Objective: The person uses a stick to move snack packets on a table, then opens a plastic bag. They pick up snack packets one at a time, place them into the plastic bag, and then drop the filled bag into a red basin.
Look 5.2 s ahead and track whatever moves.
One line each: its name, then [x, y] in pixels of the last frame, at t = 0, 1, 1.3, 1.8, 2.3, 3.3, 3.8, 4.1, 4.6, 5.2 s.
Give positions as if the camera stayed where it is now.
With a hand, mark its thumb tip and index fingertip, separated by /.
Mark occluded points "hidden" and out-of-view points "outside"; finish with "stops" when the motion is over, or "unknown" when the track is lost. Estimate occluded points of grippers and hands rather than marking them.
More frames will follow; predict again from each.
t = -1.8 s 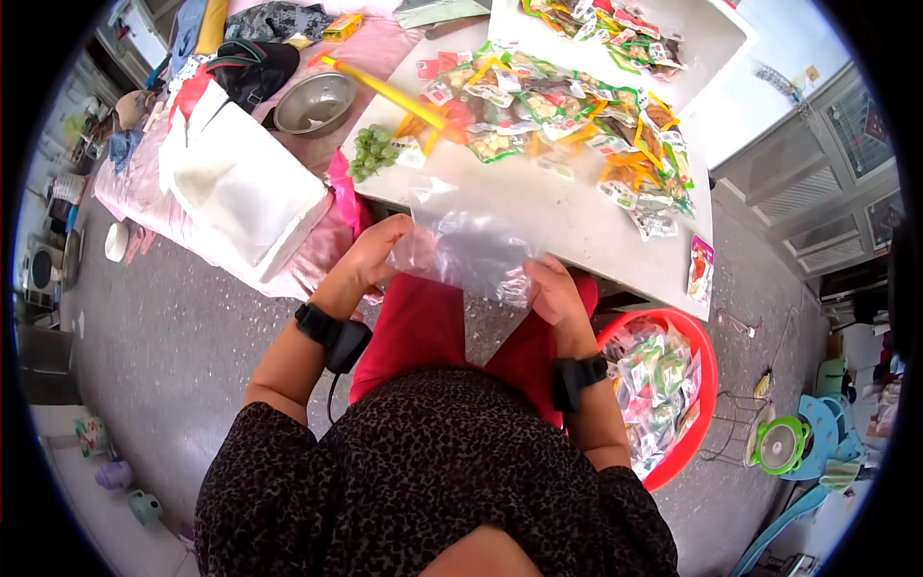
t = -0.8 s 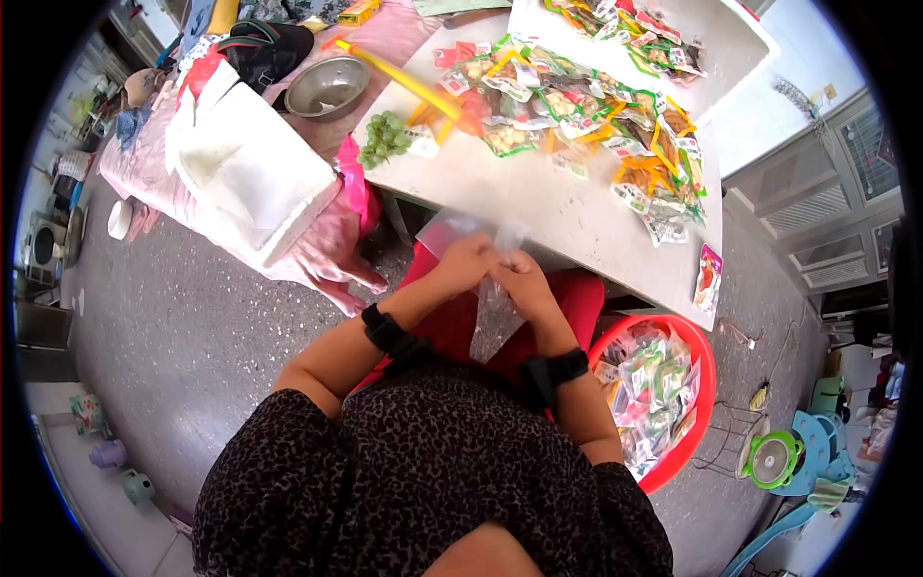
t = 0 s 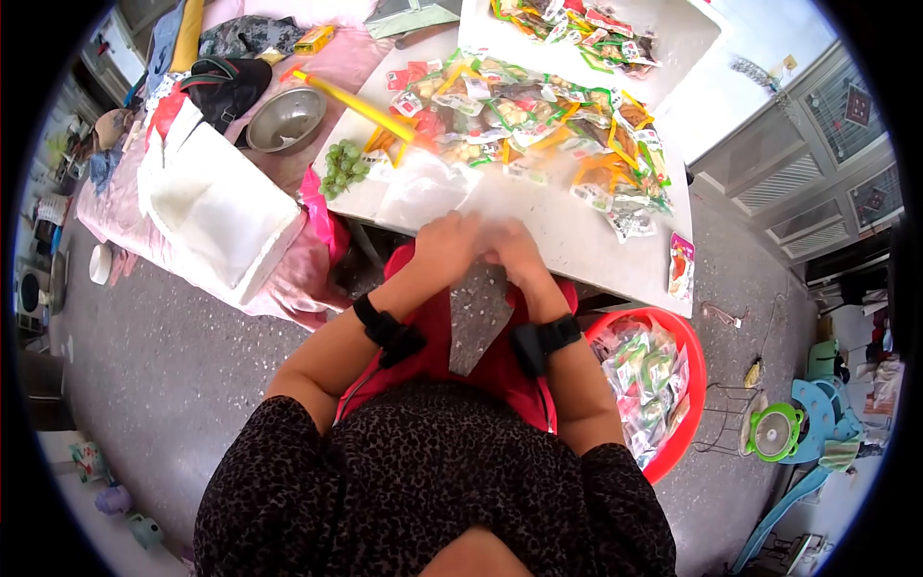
clear plastic zip bag: [440, 195] [456, 200] [464, 208] [466, 214] [473, 204] [469, 200] [465, 198] [467, 199] [466, 202] [462, 206]
yellow snack packet: [535, 154] [553, 177] [583, 223] [555, 247] [500, 217] [469, 198] [467, 196] stops
yellow snack packet: hidden [528, 165] [528, 165] [528, 165] [528, 165] [529, 161] [525, 164] [537, 175] [549, 247] [480, 211]
left hand: [467, 245]/[474, 217] [495, 250]/[499, 232] [501, 244]/[503, 230] [510, 237]/[504, 228] [506, 228]/[518, 211] [499, 239]/[497, 234] [498, 243]/[496, 238] [500, 242]/[496, 237] [497, 234]/[494, 228] [510, 241]/[509, 235]
right hand: [489, 227]/[483, 229] [586, 195]/[588, 187] [616, 235]/[619, 225] [587, 239]/[582, 229] [532, 221]/[529, 216] [530, 176]/[550, 167] [535, 193]/[538, 171] [567, 201]/[568, 196] [583, 251]/[580, 251] [521, 222]/[518, 223]

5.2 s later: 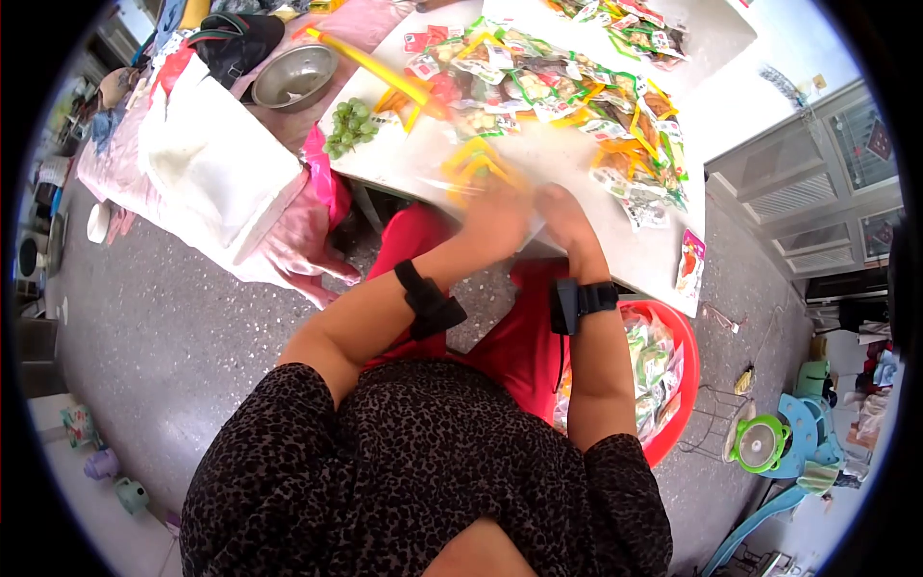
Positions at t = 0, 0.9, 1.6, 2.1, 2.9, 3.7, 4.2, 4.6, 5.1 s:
yellow snack packet: [475, 169] [459, 173] [451, 189] [451, 189] [453, 185] hidden hidden hidden hidden
yellow snack packet: [493, 183] [484, 167] [475, 169] [475, 169] [486, 173] hidden hidden hidden hidden
yellow snack packet: [616, 164] [616, 161] [569, 202] [525, 211] [571, 245] [495, 201] [478, 183] [479, 186] [482, 191]
left hand: [522, 218]/[522, 211] [506, 214]/[506, 205] [542, 241]/[544, 193] [533, 214]/[544, 217] [500, 234]/[503, 212] [504, 235]/[519, 216] [496, 247]/[505, 233] [474, 261]/[486, 243] [467, 233]/[477, 225]
right hand: [535, 199]/[531, 200] [610, 184]/[613, 175] [600, 199]/[590, 190] [545, 270]/[563, 236] [593, 271]/[585, 260] [522, 227]/[513, 225] [504, 230]/[498, 228] [515, 244]/[510, 243] [541, 220]/[538, 209]

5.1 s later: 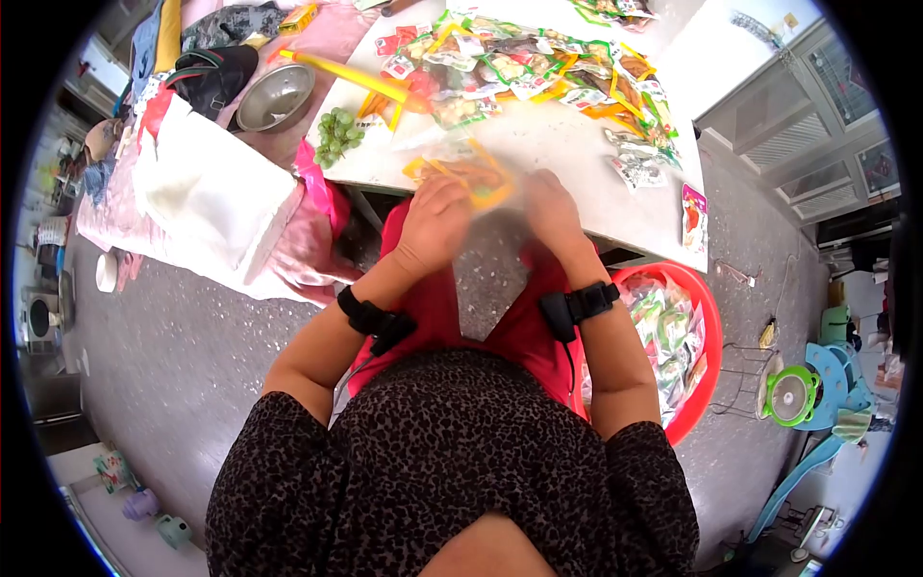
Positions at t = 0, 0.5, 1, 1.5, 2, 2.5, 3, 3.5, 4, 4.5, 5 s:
clear plastic zip bag: [469, 176] [486, 157] [558, 284] [691, 319] [681, 342] [666, 303] stops
yellow snack packet: [470, 173] [489, 164] [563, 293] [688, 324] [676, 348] hidden hidden hidden hidden hidden hidden
clear plastic zip bag: hidden hidden hidden hidden hidden hidden hidden [203, 206] [246, 198] [407, 230] [425, 248]
left hand: [462, 216]/[470, 206] [448, 130]/[456, 121] [516, 246]/[528, 242] [468, 250]/[469, 247] [466, 255]/[466, 251] [462, 255]/[463, 252] [324, 211]/[318, 203] [236, 224]/[235, 225] [259, 212]/[267, 215] [347, 205]/[378, 198] [399, 249]/[389, 240]
right hand: [535, 194]/[530, 184] [567, 141]/[568, 133] [597, 274]/[594, 267] [709, 329]/[707, 330] [704, 347]/[703, 350] [625, 299]/[622, 300] [574, 261]/[578, 251] [561, 258]/[565, 248] [555, 256]/[559, 244] [489, 234]/[471, 220] [459, 239]/[459, 244]

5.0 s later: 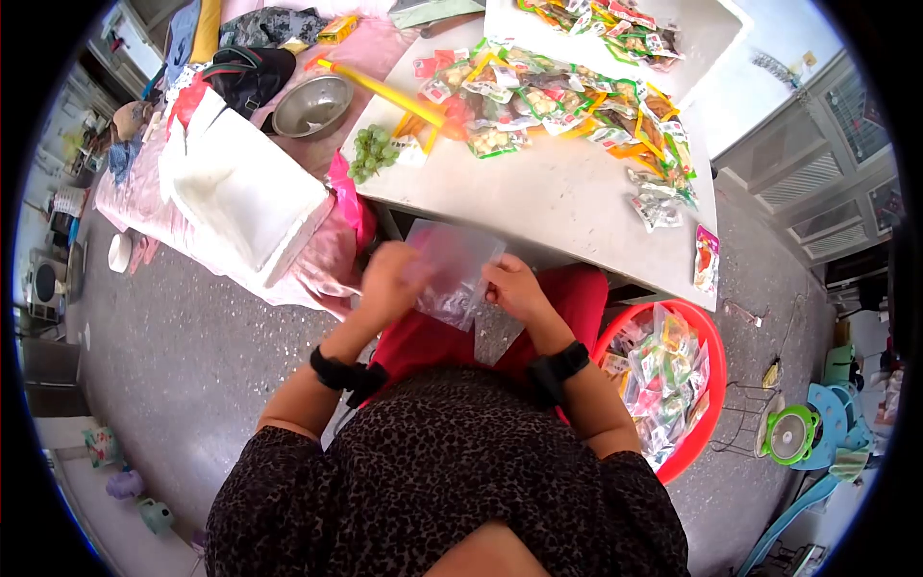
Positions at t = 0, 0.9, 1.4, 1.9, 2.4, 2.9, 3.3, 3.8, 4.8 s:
clear plastic zip bag: [453, 271] [444, 273] [445, 277] [448, 280] [443, 277] [459, 228] [432, 168] [446, 172] [445, 177]
green snack packet: [498, 141] [498, 141] [498, 141] [498, 141] [498, 141] [498, 141] [498, 141] [498, 141] [546, 169]
left hand: [428, 270]/[419, 260] [475, 294]/[466, 285] [475, 290]/[467, 285] [474, 283]/[469, 284] [469, 284]/[463, 278] [438, 248]/[440, 231] [466, 211]/[466, 204] [472, 216]/[470, 214] [479, 215]/[475, 213]
right hand: [485, 265]/[484, 270] [478, 271]/[474, 268] [483, 271]/[480, 264] [478, 272]/[475, 270] [480, 274]/[474, 269] [497, 242]/[491, 240] [545, 180]/[544, 174] [567, 146]/[563, 143] [572, 177]/[569, 168]

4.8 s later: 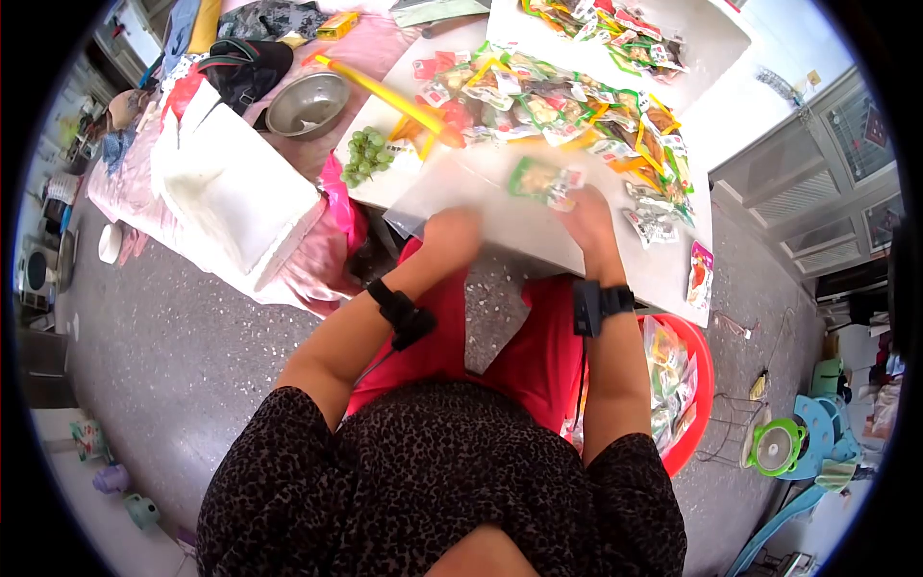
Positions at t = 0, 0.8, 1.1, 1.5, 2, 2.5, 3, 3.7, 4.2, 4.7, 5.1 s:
clear plastic zip bag: [444, 195] [515, 202] [556, 211] [638, 194] [546, 185] [538, 174] [568, 199] [568, 199] [527, 195] stops
green snack packet: [545, 182] [580, 253] [578, 251] [563, 187] [543, 198] [527, 191] [524, 192] [520, 194] [527, 197] stops
green snack packet: [549, 115] [549, 115] [549, 115] [549, 115] [549, 115] [549, 115] [549, 114] [581, 223] [607, 253] [599, 254] [563, 229]
left hand: [474, 226]/[470, 224] [527, 227]/[522, 223] [548, 242]/[539, 238] [592, 239]/[588, 231] [553, 237]/[551, 234] [553, 240]/[553, 235] [568, 153]/[574, 145] [573, 277]/[573, 275] [540, 248]/[535, 243] [550, 234]/[547, 232] [562, 244]/[556, 242]
right hand: [571, 191]/[569, 182] [606, 266]/[604, 257] [600, 260]/[598, 249] [586, 225]/[585, 217] [566, 223]/[563, 229] [557, 227]/[551, 228] [576, 233]/[574, 226] [587, 237]/[586, 224] [614, 265]/[616, 251] [603, 267]/[605, 253] [569, 234]/[564, 221]

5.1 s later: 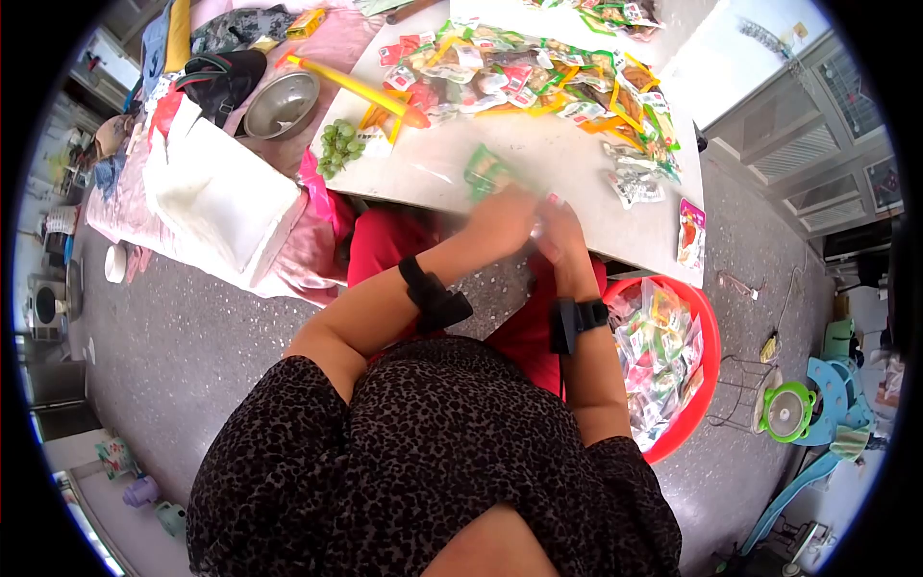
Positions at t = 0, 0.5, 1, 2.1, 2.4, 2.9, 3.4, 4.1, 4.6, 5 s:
clear plastic zip bag: [473, 170] [464, 174] [464, 164] [491, 181] [491, 181] [468, 175] stops
green snack packet: [487, 172] [477, 182] [454, 167] [481, 183] [481, 183] [453, 169] [445, 173] stops
green snack packet: [521, 196] [492, 179] [478, 157] [513, 157] [513, 157] [479, 156] [485, 166] [482, 168] [480, 169] [475, 165]
green snack packet: [545, 82] [545, 82] [545, 82] [548, 74] [545, 89] [550, 227] [567, 241] [544, 246] [531, 227] [511, 210]
left hand: [530, 211]/[525, 210] [521, 223]/[515, 221] [511, 207]/[511, 192] [529, 93]/[526, 90] [522, 79]/[524, 79] [510, 182]/[513, 183] [495, 234]/[496, 199] [488, 223]/[489, 205] [491, 219]/[505, 193] [488, 225]/[501, 200]
right hand: [538, 201]/[533, 188] [532, 210]/[531, 216] [515, 191]/[511, 191] [552, 202]/[552, 196] [560, 198]/[561, 192] [582, 231]/[574, 222] [591, 252]/[586, 244] [570, 256]/[564, 248] [549, 232]/[542, 222] [527, 213]/[521, 201]

